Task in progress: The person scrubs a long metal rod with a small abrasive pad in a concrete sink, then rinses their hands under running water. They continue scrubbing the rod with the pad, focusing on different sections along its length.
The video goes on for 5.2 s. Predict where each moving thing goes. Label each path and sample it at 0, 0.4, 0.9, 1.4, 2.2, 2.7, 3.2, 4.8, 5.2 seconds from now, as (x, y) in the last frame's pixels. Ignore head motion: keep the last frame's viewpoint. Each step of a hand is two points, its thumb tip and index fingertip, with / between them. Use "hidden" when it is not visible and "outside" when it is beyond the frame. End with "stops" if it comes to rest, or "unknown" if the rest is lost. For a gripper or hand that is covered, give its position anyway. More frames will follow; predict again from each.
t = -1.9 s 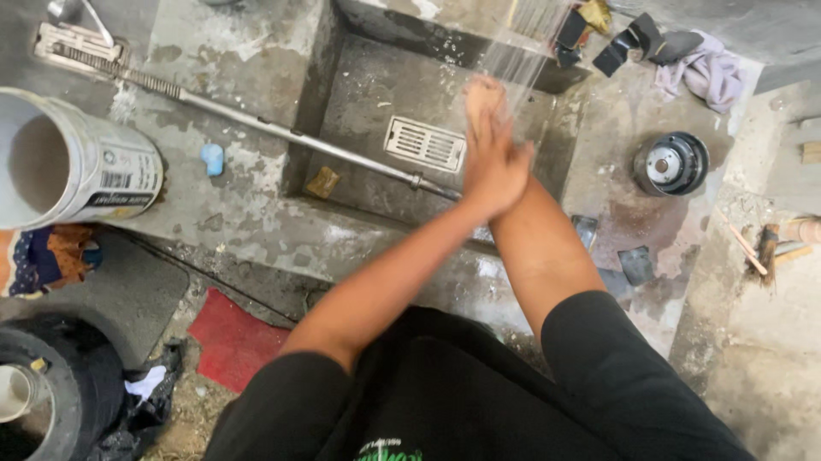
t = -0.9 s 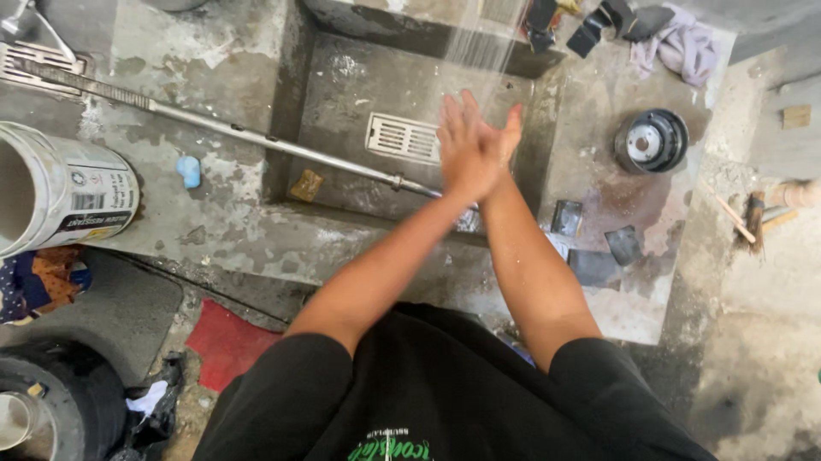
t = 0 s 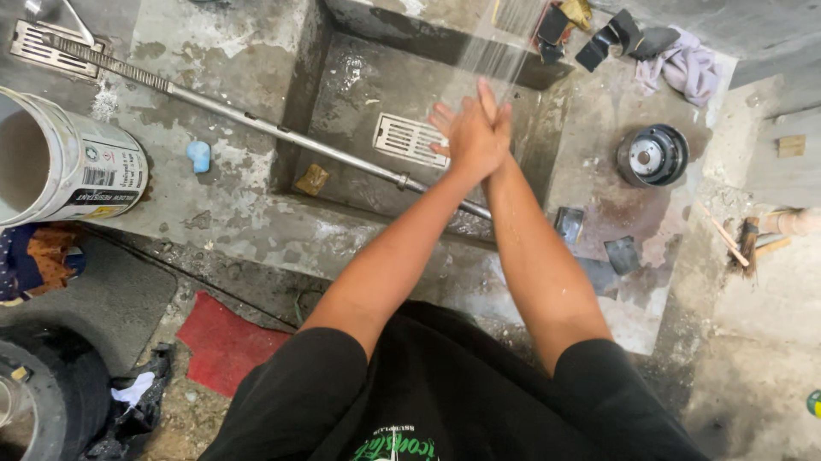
long metal rod: (267, 127) (267, 127) (267, 127) (267, 127) (267, 127) (267, 127) (267, 127) (267, 127) (275, 105)
large dark sandpaper pad: (598, 275) (598, 275) (598, 275) (598, 275) (598, 275) (598, 275) (598, 275) (598, 275) (596, 247)
left hand: (510, 102)/(476, 105) (457, 36)/(473, 71) (495, 76)/(502, 94) (442, 72)/(496, 83) (522, 94)/(483, 56) (497, 40)/(459, 25) (521, 111)/(495, 95) outside (386, 154)/(377, 119)
right hand: (507, 90)/(468, 68) (457, 88)/(469, 80) (479, 76)/(476, 70) (456, 112)/(459, 79) (540, 44)/(469, 32) (524, 73)/(461, 64) (523, 84)/(435, 74) (487, 83)/(478, 84) (612, 225)/(626, 226)

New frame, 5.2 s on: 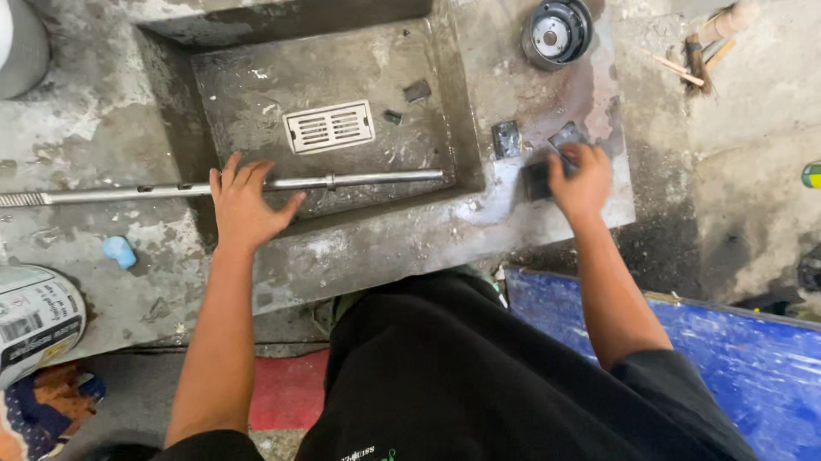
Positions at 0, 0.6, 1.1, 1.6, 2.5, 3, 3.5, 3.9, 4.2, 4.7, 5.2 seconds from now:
long metal rod: (173, 191) (171, 173) stops
large dark sandpaper pad: (544, 179) (537, 171) (375, 174) (422, 151) (373, 168) (296, 191) (238, 185) (283, 163) (287, 160) (283, 157) (270, 165)
left hand: (300, 196)/(272, 165) (343, 168)/(323, 142) (366, 165)/(361, 169) (387, 148)/(370, 142) (349, 167)/(345, 161) (291, 175)/(290, 168) (254, 168)/(256, 161) (291, 157)/(290, 155) (295, 152)/(293, 151) (287, 159)/(287, 157) (284, 171)/(284, 169)
right hand: (547, 155)/(560, 150) (545, 170)/(556, 158) (402, 149)/(411, 123) (412, 139)/(403, 130) (367, 157)/(368, 145) (330, 154)/(323, 147) (292, 147)/(293, 143) (325, 143)/(324, 137) (334, 147)/(334, 140) (328, 141)/(331, 135) (324, 156)/(327, 150)

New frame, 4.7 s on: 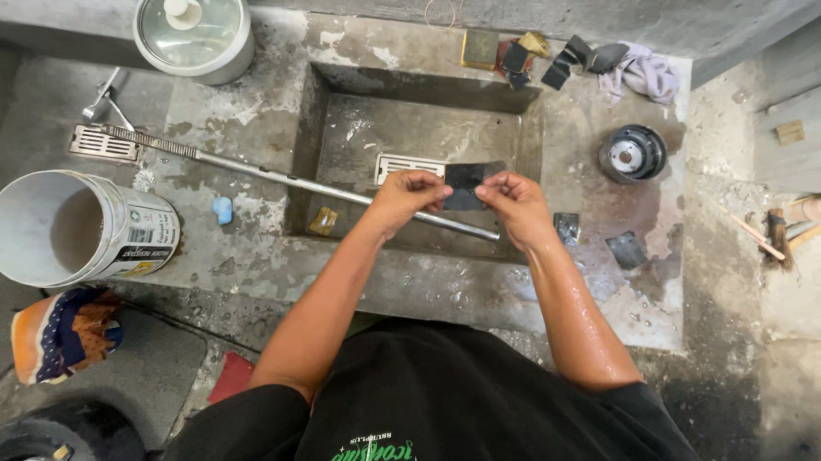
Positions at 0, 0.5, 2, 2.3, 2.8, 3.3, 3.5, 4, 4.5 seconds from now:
long metal rod: (293, 182) (293, 182) (293, 182) (295, 180) (308, 179) (322, 195) (329, 194) (352, 201) (352, 204)
large dark sandpaper pad: (470, 186) (459, 188) (477, 189) (442, 219) (449, 199) (476, 213) (505, 211) (544, 220) (552, 221)
left hand: (447, 194)/(444, 193) (441, 202)/(439, 201) (418, 207)/(422, 186) (393, 220)/(386, 204) (400, 197)/(398, 194) (414, 211)/(414, 202) (420, 208)/(420, 201) (448, 224)/(440, 201) (436, 212)/(432, 210)
right hand: (482, 191)/(485, 188) (475, 202)/(480, 198) (484, 197)/(481, 184) (437, 234)/(440, 213) (446, 219)/(448, 196) (470, 232)/(473, 209) (495, 234)/(498, 209) (528, 235)/(535, 213) (535, 235)/(540, 215)

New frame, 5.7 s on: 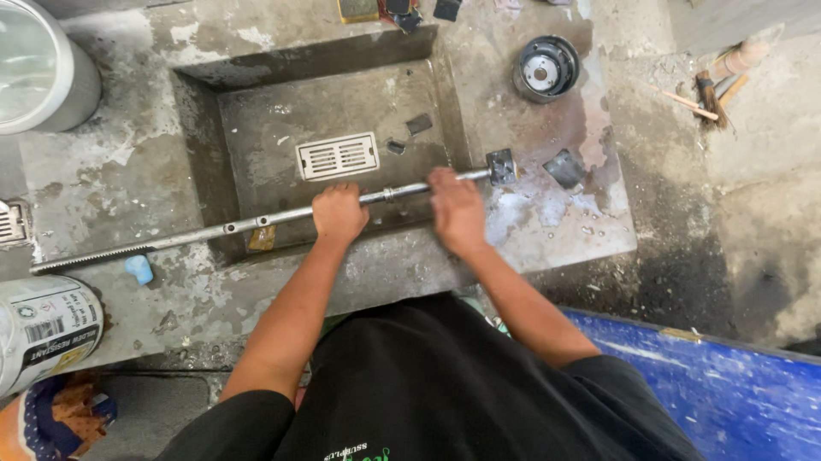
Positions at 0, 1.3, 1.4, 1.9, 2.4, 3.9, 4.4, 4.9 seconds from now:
long metal rod: (267, 220) (264, 214) (262, 214) (263, 214) (263, 214) (260, 216) (247, 220) (238, 226)
large dark sandpaper pad: (445, 183) (476, 189) (479, 184) (407, 183) (362, 168) (353, 184) (341, 187) (333, 193)
worn gray sandpaper square: (563, 169) (563, 169) (563, 169) (563, 169) (611, 159) hidden hidden hidden
small dark sandpaper scrap: (418, 124) (418, 124) (418, 124) (418, 124) (418, 124) (412, 130) (408, 136) (405, 137)
left hand: (363, 203)/(354, 198) (376, 204)/(357, 186) (380, 198)/(361, 176) (412, 181)/(407, 171) (359, 165)/(355, 160) (350, 182)/(345, 182) (339, 188)/(334, 187) (329, 192)/(325, 191)
right hand: (441, 195)/(439, 173) (464, 198)/(467, 167) (469, 192)/(472, 163) (512, 167)/(521, 152) (628, 161)/(634, 156) (407, 123)/(397, 110) (398, 124)/(394, 113) (386, 124)/(387, 111)

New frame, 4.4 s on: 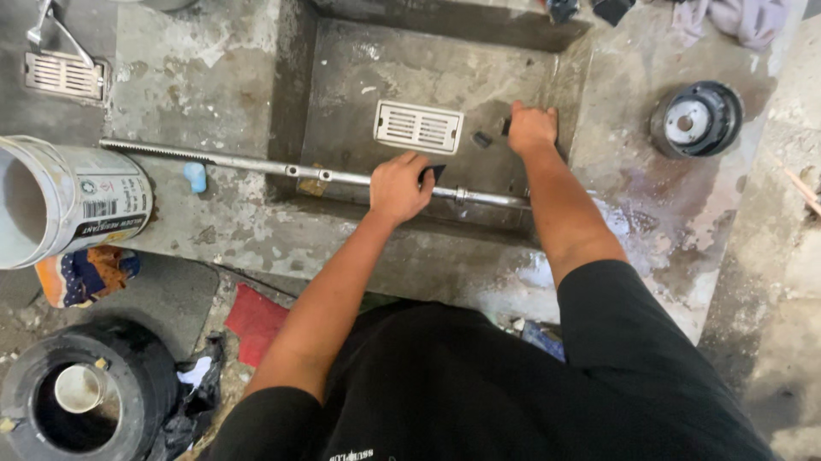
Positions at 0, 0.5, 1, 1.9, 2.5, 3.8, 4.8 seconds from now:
large dark sandpaper pad: (432, 174) (422, 178) (373, 145) (355, 150) (269, 118) (384, 154) (467, 203)
small dark sandpaper scrap: (508, 127) (495, 130) (457, 131) (500, 38) hidden hidden hidden
tiny dark sandpaper scrap: (482, 138) (482, 138) (476, 136) (522, 48) hidden hidden hidden
yellow-brown sandpaper scrap: (312, 187) (312, 187) (312, 187) (312, 187) (327, 141) hidden (624, 3)
left hand: (431, 174)/(424, 171) (418, 175)/(415, 172) (369, 144)/(367, 139) (354, 147)/(350, 147) (260, 118)/(259, 118) (376, 155)/(373, 145) (428, 200)/(412, 185)
right hand: (514, 121)/(514, 106) (501, 116)/(507, 102) (461, 137)/(465, 126) (498, 32)/(508, 32) (310, 155)/(308, 143) unknown

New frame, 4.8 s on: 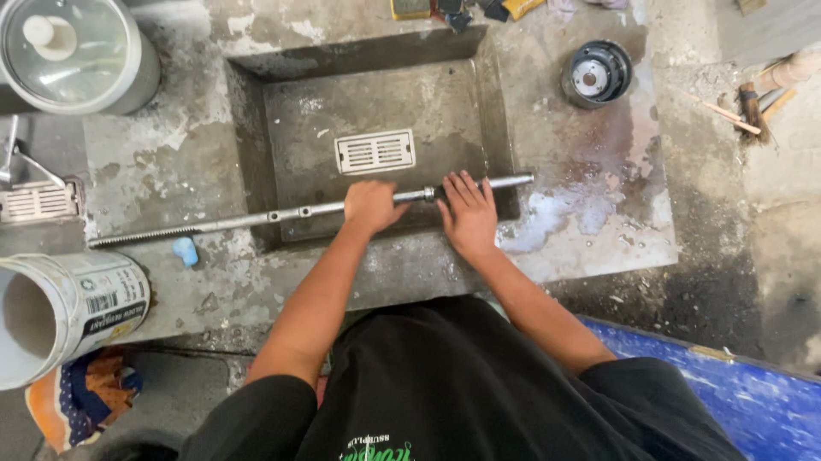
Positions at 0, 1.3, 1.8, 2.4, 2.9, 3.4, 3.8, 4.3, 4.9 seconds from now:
large dark sandpaper pad: (444, 195) (517, 186) (515, 182) (504, 178) (506, 176) (509, 178) (460, 189) (464, 190) (481, 190)
left hand: (409, 207)/(391, 199) (391, 207)/(381, 186) (393, 207)/(384, 200) (390, 206)/(381, 198) (391, 203)/(384, 198) (388, 201)/(386, 200) (390, 202)/(389, 197) (400, 200)/(392, 194) (401, 205)/(391, 195)
right hand: (445, 204)/(450, 181) (505, 198)/(505, 181) (512, 188)/(516, 170) (495, 187)/(502, 170) (497, 189)/(497, 176) (499, 189)/(499, 181) (455, 201)/(453, 191) (463, 204)/(460, 195) (474, 203)/(471, 189)

